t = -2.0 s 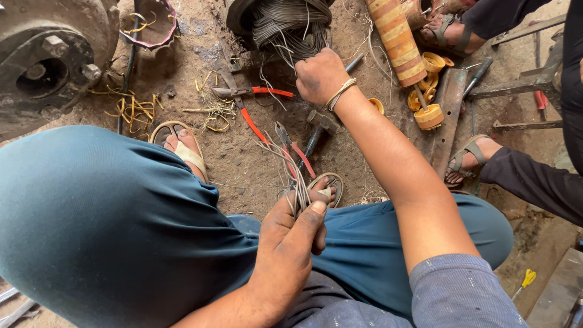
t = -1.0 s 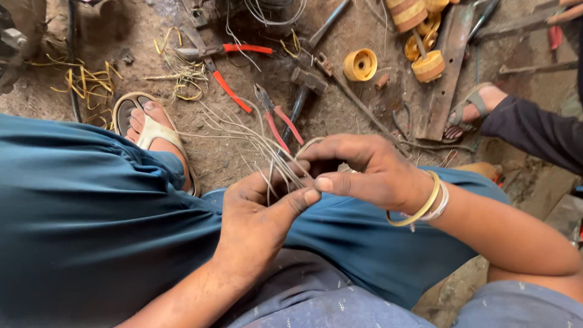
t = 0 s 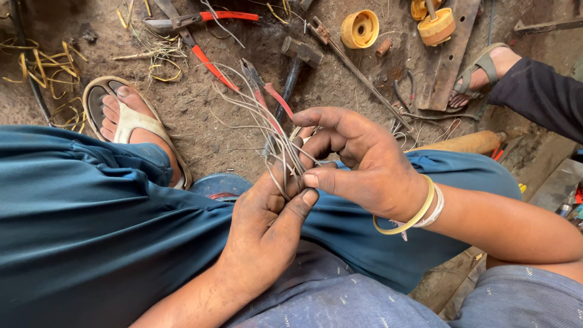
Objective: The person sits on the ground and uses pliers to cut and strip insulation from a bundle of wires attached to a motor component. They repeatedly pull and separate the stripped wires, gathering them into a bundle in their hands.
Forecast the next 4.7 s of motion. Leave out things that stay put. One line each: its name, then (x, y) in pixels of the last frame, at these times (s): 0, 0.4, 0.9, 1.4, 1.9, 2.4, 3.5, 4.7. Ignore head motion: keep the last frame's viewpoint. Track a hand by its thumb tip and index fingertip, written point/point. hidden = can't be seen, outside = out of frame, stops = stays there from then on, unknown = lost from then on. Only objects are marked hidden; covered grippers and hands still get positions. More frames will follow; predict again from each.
bundle of gray wire strands: (284, 149) (286, 147) (291, 145) (296, 146) (300, 145) (302, 148) (281, 157) (250, 145)
left hand: (311, 196)/(310, 145) (313, 201)/(307, 143) (313, 207)/(310, 142) (317, 203)/(305, 133) (312, 199)/(308, 137) (317, 202)/(319, 149) (315, 191)/(315, 156) (281, 167)/(295, 144)
right hand: (313, 181)/(297, 120) (335, 169)/(320, 125) (336, 174)/(323, 121) (333, 185)/(314, 126) (318, 201)/(305, 132) (325, 193)/(310, 135) (330, 224)/(299, 183) (255, 5)/outside

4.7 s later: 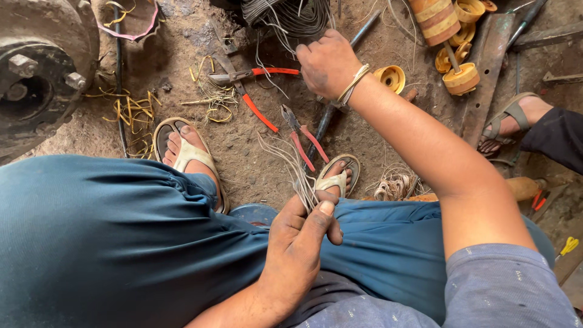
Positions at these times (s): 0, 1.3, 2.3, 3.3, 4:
bundle of gray wire strands: (302, 185) (354, 236) (283, 189) (300, 202) (323, 203)
left hand: (328, 205)/(340, 186) (361, 234)/(374, 226) (305, 212)/(319, 209) (333, 223)/(332, 213) (346, 220)/(355, 191)
right hand: (306, 67)/(310, 60) (385, 313)/(387, 279) (316, 52)/(319, 45) (387, 252)/(376, 216) (360, 115)/(358, 107)

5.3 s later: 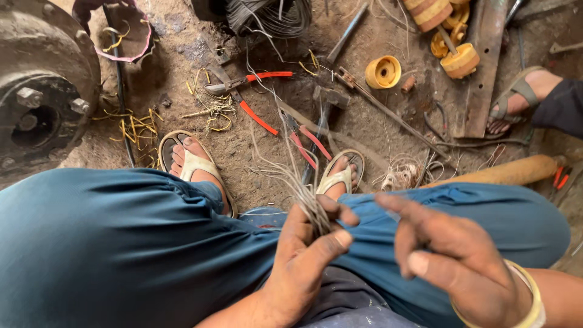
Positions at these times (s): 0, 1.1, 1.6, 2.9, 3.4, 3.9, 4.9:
bundle of gray wire strands: (308, 200) (293, 193) (285, 185) (324, 215) (291, 192) (293, 186) (312, 226)
left hand: (339, 239)/(334, 209) (325, 222)/(326, 204) (315, 210)/(318, 186) (356, 245)/(351, 203) (326, 215)/(314, 172) (322, 197)/(323, 172) (362, 298)/(341, 208)
right hand: (411, 253)/(387, 200) (329, 74)/(320, 61) (304, 36)/(295, 24) (387, 288)/(374, 265) (304, 45)/(291, 33) (307, 66)/(308, 65) (373, 315)/(359, 255)

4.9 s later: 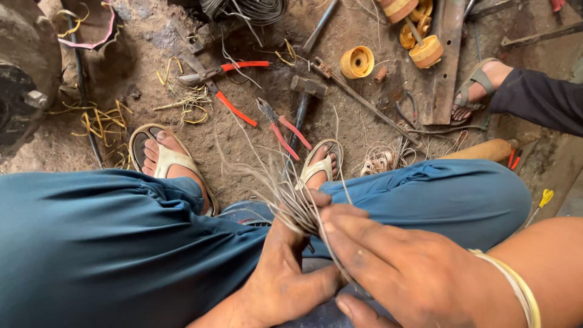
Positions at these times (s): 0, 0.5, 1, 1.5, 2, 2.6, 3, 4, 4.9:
bundle of gray wire strands: (296, 208) (275, 187) (260, 171) (267, 176) (308, 203) (301, 209) (292, 201) (285, 201) (297, 210)
left hand: (347, 277)/(324, 193) (312, 218)/(307, 198) (295, 193)/(292, 173) (300, 187)/(303, 169) (345, 256)/(335, 196) (331, 225)/(332, 213) (323, 219)/(324, 211) (319, 221)/(323, 221) (334, 261)/(335, 210)
right hand: (357, 289)/(343, 230) (364, 140)/(343, 117) (275, 38)/(275, 32) (280, 64)/(296, 63) (385, 289)/(375, 216) (308, 64)/(302, 58) (276, 38)/(268, 31) (266, 25)/(259, 21) (359, 266)/(327, 226)

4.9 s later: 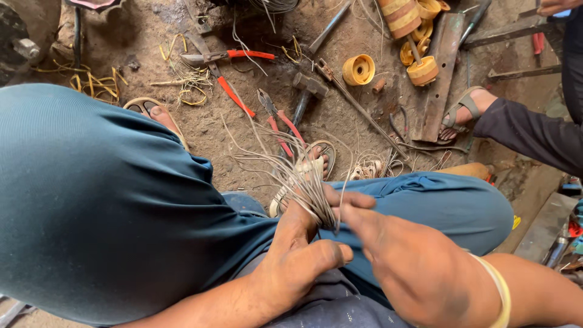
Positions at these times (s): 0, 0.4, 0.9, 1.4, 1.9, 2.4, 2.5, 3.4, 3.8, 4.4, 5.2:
bundle of gray wire strands: (310, 194) (299, 188) (289, 175) (278, 168) (288, 179) (297, 189) (296, 185) (272, 155) (276, 163) (264, 148) (288, 157)
left hand: (340, 249)/(345, 199) (326, 210)/(327, 198) (318, 197)/(320, 187) (309, 179)/(309, 169) (326, 217)/(318, 183) (331, 221)/(324, 179) (326, 214)/(316, 169) (301, 180)/(277, 129) (303, 187)/(284, 139) (289, 164)/(304, 142) (313, 176)/(330, 163)
right hand: (368, 254)/(345, 210) (326, 53)/(319, 45) (283, 21)/(283, 14) (286, 29)/(281, 24) (379, 221)/(354, 174) (351, 115)/(353, 100) (330, 75)/(325, 63) (288, 27)/(285, 19) (280, 21)/(277, 15) (331, 136)/(321, 110) (349, 194)/(345, 187)

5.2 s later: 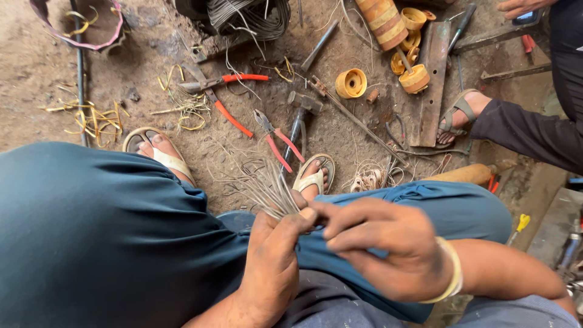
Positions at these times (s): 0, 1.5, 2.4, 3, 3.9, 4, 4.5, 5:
bundle of gray wire strands: (278, 199) (268, 197) (268, 201) (252, 186) (254, 192) (256, 194) (262, 196) (268, 199)
left hand: (304, 217)/(321, 201) (295, 207)/(296, 193) (297, 215)/(297, 200) (285, 206)/(284, 194) (286, 209)/(284, 181) (288, 210)/(287, 184) (293, 214)/(293, 190) (298, 213)/(299, 202)
right hand: (340, 240)/(334, 235) (342, 160)/(329, 148) (343, 120)/(334, 116) (281, 56)/(272, 47) (264, 57)/(262, 52) (267, 58)/(261, 51) (264, 58)/(259, 49) (265, 61)/(254, 44)

